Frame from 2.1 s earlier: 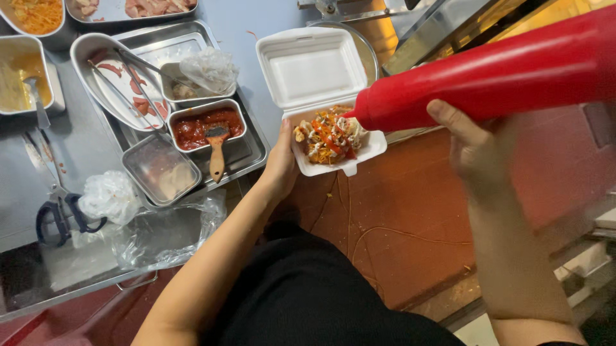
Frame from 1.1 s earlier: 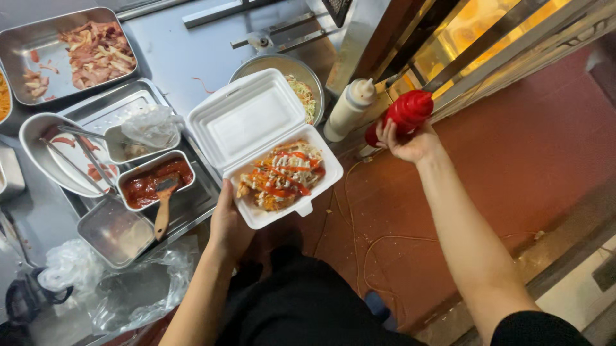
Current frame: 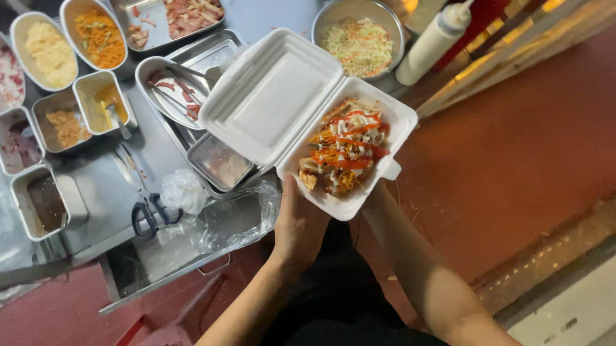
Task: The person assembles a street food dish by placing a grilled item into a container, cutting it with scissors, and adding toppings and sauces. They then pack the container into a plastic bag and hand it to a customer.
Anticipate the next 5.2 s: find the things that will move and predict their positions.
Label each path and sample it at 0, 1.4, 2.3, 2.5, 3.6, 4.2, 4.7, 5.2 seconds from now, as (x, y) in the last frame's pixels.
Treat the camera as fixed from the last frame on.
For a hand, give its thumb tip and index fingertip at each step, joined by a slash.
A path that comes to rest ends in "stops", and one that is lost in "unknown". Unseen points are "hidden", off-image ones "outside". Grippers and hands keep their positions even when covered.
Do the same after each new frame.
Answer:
white foam takeaway box: (310, 125) (301, 226) (274, 266) (265, 258) (232, 235) (209, 245) outside outside
clear plastic carrier bag: (236, 216) (236, 216) (236, 216) (236, 216) (217, 241) (186, 264) outside outside
steel drawer: (188, 250) (188, 250) (214, 245) (219, 251) (214, 246) stops
left hand: (291, 180)/(318, 156) (279, 240)/(271, 223) (220, 269)/(220, 274) (218, 268)/(217, 272) (204, 258)/(208, 249) (139, 286)/(143, 287) outside outside
right hand: (342, 140)/(326, 134) (326, 223)/(315, 223) (264, 264)/(266, 243) (262, 254)/(260, 248) (250, 209)/(251, 191) (243, 249)/(246, 245) (257, 242)/(258, 241) (248, 253)/(251, 251)

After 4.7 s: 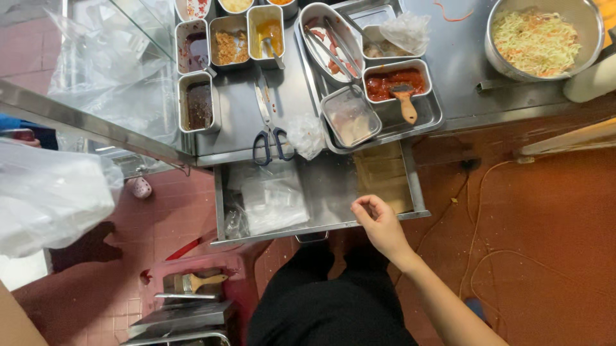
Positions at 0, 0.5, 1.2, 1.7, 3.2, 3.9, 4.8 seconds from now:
white foam takeaway box: (60, 197) (111, 137) (116, 127) (116, 127) (116, 127) hidden hidden
clear plastic carrier bag: (56, 194) (105, 122) (114, 119) (114, 119) (114, 119) hidden hidden
translucent elastic plastic cover: (306, 136) (306, 136) (306, 136) (304, 133) (346, 59) (361, 48) (336, 68)
metal tongs: (332, 46) (332, 46) (332, 46) (332, 46) (455, 45) (454, 23) (454, 23)
left hand: (49, 154)/(47, 165) (52, 70)/(49, 77) (324, 181)/(327, 176) (308, 150)/(301, 138) (321, 64)/(334, 59) (338, 64)/(324, 62) (315, 72)/(314, 63)
right hand: (355, 207)/(354, 207) (341, 214)/(342, 214) (385, 188)/(384, 186) (394, 171)/(392, 167) (453, 77)/(462, 66) (376, 53)/(377, 56) (330, 54)/(320, 52)

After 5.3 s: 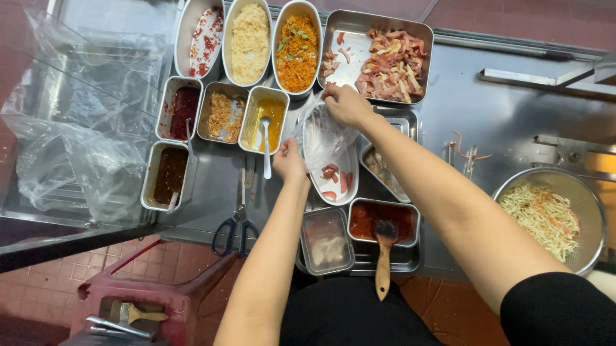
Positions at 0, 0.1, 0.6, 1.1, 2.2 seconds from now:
left hand: (291, 131)/(291, 134) (285, 130)/(286, 133) (288, 134)/(292, 142) (303, 148)/(299, 156) (298, 144)/(293, 142)
right hand: (324, 95)/(320, 93) (319, 95)/(317, 96) (311, 117)/(322, 102) (329, 121)/(343, 112) (356, 158)/(353, 167)

